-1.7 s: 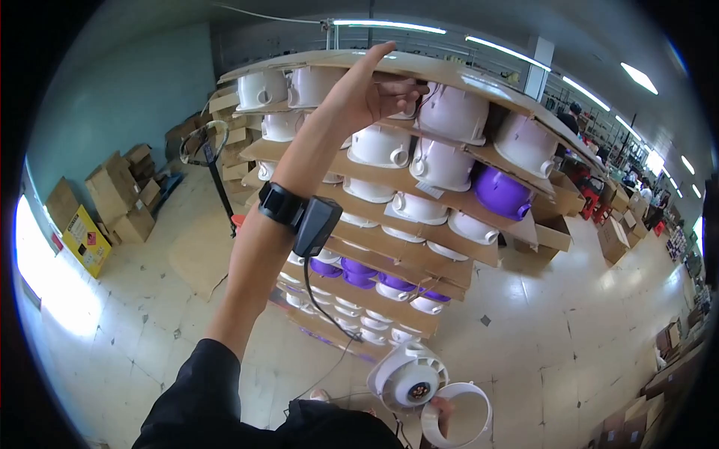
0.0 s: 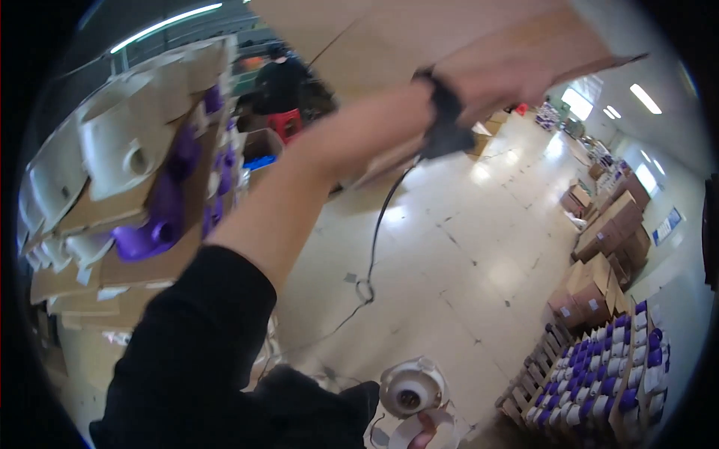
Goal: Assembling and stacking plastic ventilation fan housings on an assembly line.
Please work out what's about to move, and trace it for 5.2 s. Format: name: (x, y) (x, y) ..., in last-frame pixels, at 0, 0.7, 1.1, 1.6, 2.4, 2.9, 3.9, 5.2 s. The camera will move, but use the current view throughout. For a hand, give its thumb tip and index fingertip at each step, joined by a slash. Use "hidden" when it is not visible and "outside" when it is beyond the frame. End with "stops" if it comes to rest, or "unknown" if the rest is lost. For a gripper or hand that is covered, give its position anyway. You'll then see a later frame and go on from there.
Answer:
large cardboard sheet: (438, 56) (343, 200) (330, 306) (376, 262) (401, 216) stops
white fan housing base: (412, 390) (484, 310) (491, 281) (503, 239) (496, 218) (444, 190) (329, 147) (252, 108)
white plastic ring with wire: (425, 433) (506, 332) (509, 299) (521, 239) (513, 218) (454, 181) (347, 133) (265, 96)
white fan housing base: hidden hidden hidden hidden hidden (185, 56) (185, 56) (156, 69)
white plastic ring with wire: hidden hidden hidden hidden hidden hidden (186, 47) (170, 48)
left hand: (517, 74)/(520, 68) (337, 215)/(337, 212) (361, 304)/(366, 297) (424, 246)/(424, 239) (408, 253)/(406, 255) (412, 334)/(409, 335) (201, 65)/(202, 49) (170, 63)/(163, 53)
right hand: (427, 427)/(428, 422) (497, 322)/(494, 319) (516, 290)/(513, 290) (517, 225)/(515, 229) (504, 211)/(501, 215) (438, 177)/(433, 181) (331, 128)/(329, 132) (260, 99)/(257, 103)

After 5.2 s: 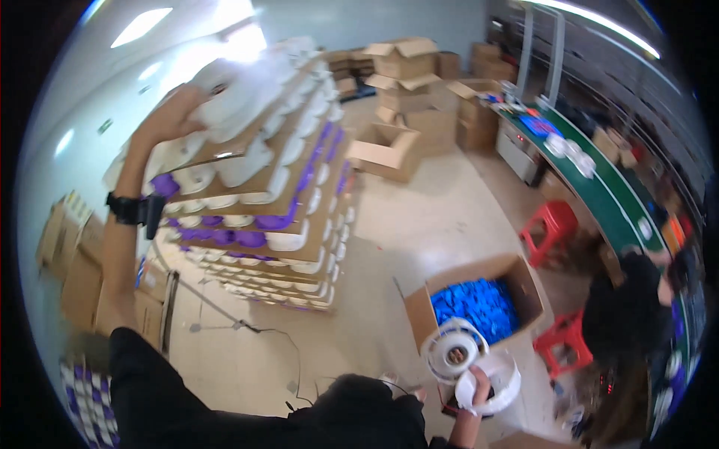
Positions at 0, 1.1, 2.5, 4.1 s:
white fan housing base: (454, 351) (468, 270) (566, 185) (627, 210)
white plastic ring with wire: (489, 383) (496, 304) (568, 205) (607, 179)
white fan housing base: (238, 103) (394, 216) (567, 174) (564, 163)
white plastic ring with wire: (222, 88) (389, 203) (569, 171) (562, 160)
left hand: (200, 128)/(207, 99) (389, 220)/(397, 203) (561, 174)/(561, 176) (600, 186)/(596, 187)
right hand: (476, 370)/(475, 362) (483, 302)/(479, 300) (566, 207)/(571, 215) (627, 228)/(625, 230)

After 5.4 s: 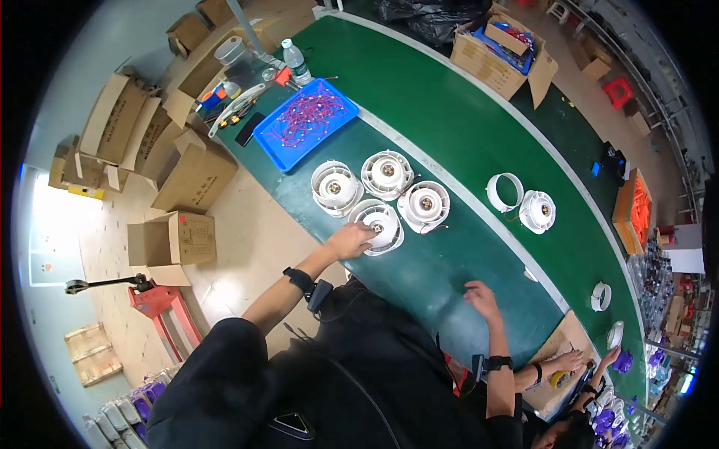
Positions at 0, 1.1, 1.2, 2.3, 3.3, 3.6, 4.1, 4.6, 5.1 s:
white fan housing base: (377, 228) (382, 257) stops
white plastic ring with wire: (372, 224) (392, 224) (396, 224) (472, 288) (461, 283) (463, 275) (455, 280) (461, 248) (497, 193)
left hand: (369, 248)/(372, 236) (371, 197)/(377, 212) (378, 199)/(384, 213) (461, 259)/(470, 240) (453, 286)/(470, 254) (453, 257)/(463, 231) (443, 244)/(446, 247) (429, 219)/(433, 228) (360, 232)/(365, 227)
right hand: (469, 290)/(466, 286) (425, 251)/(420, 248) (434, 250)/(428, 247) (467, 298)/(450, 306) (460, 291)/(451, 278) (456, 302)/(448, 292) (444, 299)/(441, 293) (473, 262)/(481, 243) (498, 208)/(495, 209)

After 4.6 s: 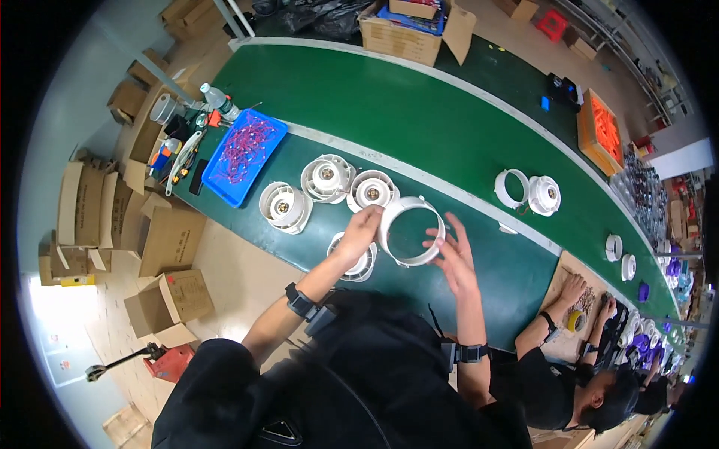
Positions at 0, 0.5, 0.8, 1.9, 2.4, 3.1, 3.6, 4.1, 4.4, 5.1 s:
white fan housing base: (353, 258) (353, 258) (352, 260) (461, 177) (432, 134) stops
white plastic ring with wire: (412, 231) (450, 162) (389, 125) stops
white fan housing base: (373, 193) (373, 193) (373, 193) (373, 193) (373, 193) (391, 227) (401, 261) stops
white plastic ring with wire: (373, 191) (373, 191) (373, 191) (373, 191) (373, 191) (391, 225) (405, 251) (403, 243) (399, 251) (394, 252)
left hand: (380, 210)/(387, 218) (325, 242)/(329, 235) (330, 254)/(330, 248) (337, 254)/(346, 250) (335, 237)/(342, 234) (375, 225)/(370, 223) (388, 238)/(398, 225) (388, 239)/(403, 209) (408, 267)/(406, 214) (397, 236)/(394, 213)
right hand: (437, 240)/(443, 218) (460, 177)/(458, 179) (422, 164)/(422, 167) (471, 191)/(474, 191) (443, 182)/(439, 180) (437, 286)/(430, 283) (428, 267)/(424, 259) (413, 270)/(407, 261) (409, 276)/(404, 268) (405, 280)/(399, 274)

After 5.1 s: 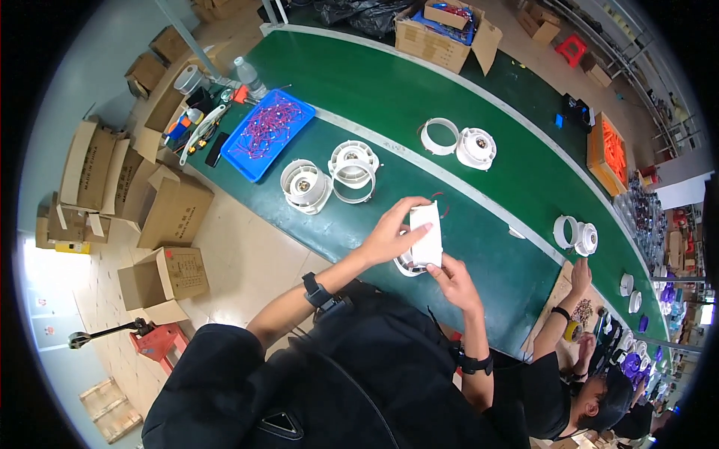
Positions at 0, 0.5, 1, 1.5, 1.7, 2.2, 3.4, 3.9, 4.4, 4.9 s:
white plastic ring with wire: (425, 235) (417, 236) (465, 255) (480, 296) (470, 300) (505, 317) (496, 307) (550, 332) (471, 284) (477, 184)
left hand: (425, 221)/(424, 200) (404, 215)/(417, 208) (432, 269)/(445, 222) (430, 251)/(439, 238) (424, 238)/(439, 244) (455, 310)/(475, 267) (448, 273)/(447, 264) (439, 256)/(443, 259) (422, 232)/(425, 241) (336, 256)/(340, 253)
right hand: (428, 266)/(422, 260) (429, 274)/(426, 258) (447, 269)/(444, 250) (449, 308)/(447, 279) (447, 312)/(445, 285) (458, 282)/(459, 260) (461, 282)/(454, 281) (514, 281)/(501, 298) (458, 272)/(459, 251) (478, 199)/(478, 199)

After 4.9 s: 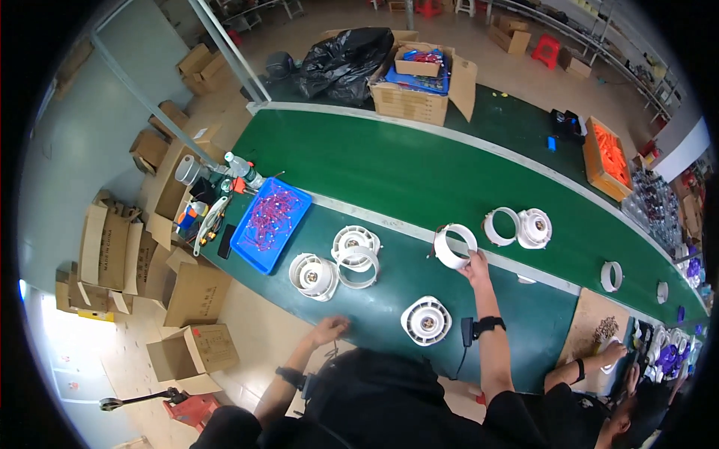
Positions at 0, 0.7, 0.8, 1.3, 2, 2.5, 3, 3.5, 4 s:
white fan housing base: (426, 321) (424, 319) (423, 320) (433, 249) (438, 197) stops
white plastic ring with wire: (455, 246) (366, 173) stops
white fan housing base: (356, 247) (356, 247) (356, 247) (356, 247) (356, 247) (356, 253) (406, 308) (395, 333) (395, 333)
white plastic ring with wire: (357, 267) (357, 267) (357, 267) (357, 267) (357, 267) (353, 253) (404, 303) (415, 319) (407, 319)
left hand: (346, 326)/(350, 322) (353, 315)/(357, 313) (355, 314)/(360, 313) (354, 314)/(360, 316) (347, 279)/(346, 262) (357, 248)/(361, 227) (392, 291)/(401, 278) (409, 319)/(425, 292) (408, 325)/(409, 278)
right hand: (469, 249)/(472, 247) (440, 309)/(439, 303) (439, 314)/(438, 304) (456, 254)/(456, 236) (451, 247)/(455, 237) (457, 316)/(451, 312) (442, 309)/(437, 305) (421, 338)/(413, 330) (412, 353)/(408, 350)

